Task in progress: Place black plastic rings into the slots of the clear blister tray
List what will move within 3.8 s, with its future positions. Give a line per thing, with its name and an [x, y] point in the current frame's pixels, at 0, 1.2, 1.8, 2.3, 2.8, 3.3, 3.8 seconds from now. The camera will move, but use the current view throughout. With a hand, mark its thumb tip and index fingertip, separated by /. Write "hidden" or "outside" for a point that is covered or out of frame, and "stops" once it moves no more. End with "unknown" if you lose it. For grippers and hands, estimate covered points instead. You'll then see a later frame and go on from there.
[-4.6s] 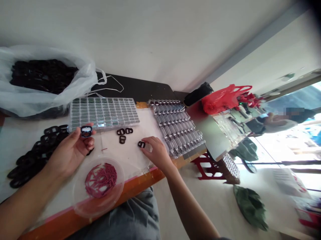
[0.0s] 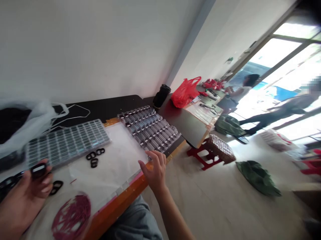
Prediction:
black plastic ring: hidden [80, 167] [86, 174] stops
left hand: [43, 165]/[47, 160] [46, 166]/[55, 158] [29, 152]/[32, 156] [125, 112]/[123, 113] [128, 114]/[124, 117] [127, 120]/[123, 122] [126, 122]/[123, 126]
right hand: [140, 160]/[144, 153] [77, 174]/[72, 165] [88, 186]/[83, 169] [172, 147]/[176, 147] [173, 145]/[176, 144] [176, 138]/[178, 136] [173, 132]/[177, 130]

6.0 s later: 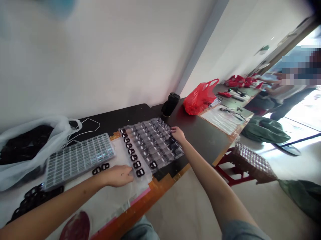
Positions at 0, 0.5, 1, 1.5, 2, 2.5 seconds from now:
left hand: [131, 177]/[129, 179] [143, 193]/[141, 191] unknown
right hand: [169, 130]/[170, 129] [167, 131]/[164, 126] [166, 127]/[166, 121] [182, 155]/[182, 153] [178, 152]/[178, 150] [177, 146]/[178, 144]

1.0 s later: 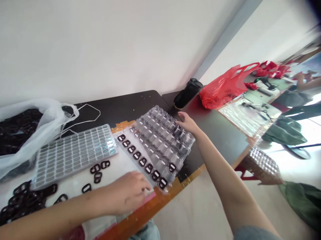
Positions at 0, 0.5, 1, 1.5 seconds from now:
right hand: [178, 122]/[179, 115] [196, 159]/[195, 155] [192, 156]/[191, 151] [192, 147]/[191, 144]

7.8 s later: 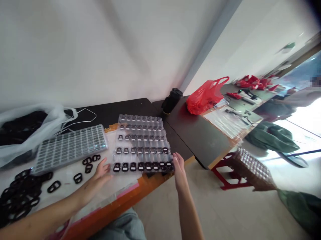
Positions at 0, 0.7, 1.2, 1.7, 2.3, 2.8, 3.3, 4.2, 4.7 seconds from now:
clear blister tray: [142, 145] [150, 148] [154, 148] [154, 145] [154, 144] [153, 144] [153, 143] [152, 142] [150, 142]
left hand: [111, 173]/[105, 157] [120, 156]/[115, 143] [129, 129]/[124, 126] [130, 121]/[126, 126] [130, 125]/[126, 126] [130, 126]/[127, 127] [130, 129]/[125, 127] [128, 138]/[121, 131] [127, 144]/[119, 135]
right hand: [175, 157]/[175, 152] [177, 173]/[177, 167] [172, 183]/[173, 175] [162, 184]/[164, 175] [159, 179]/[168, 168] [157, 178]/[167, 168] [157, 178]/[166, 166] [163, 172]/[169, 163] [164, 166]/[171, 159]

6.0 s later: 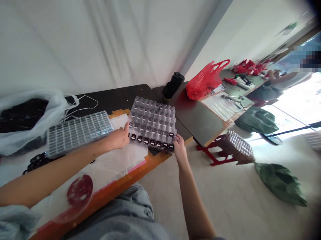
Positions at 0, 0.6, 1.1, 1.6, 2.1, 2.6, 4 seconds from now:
clear blister tray: [152, 124] [150, 127] [148, 133] stops
black plastic ring with shiny insert: hidden hidden hidden hidden [31, 172] hidden [38, 159]
left hand: [126, 136]/[127, 122] [125, 152]/[127, 135] [129, 175]/[130, 153] [132, 173]/[131, 154] [9, 196]/[24, 189] [69, 169]/[72, 163] [18, 161]/[44, 152]
right hand: [174, 140]/[176, 134] [176, 138]/[176, 132] [176, 134]/[175, 130] [175, 132]/[176, 127] [106, 171]/[100, 170] [80, 166]/[80, 166] [79, 160]/[79, 160]

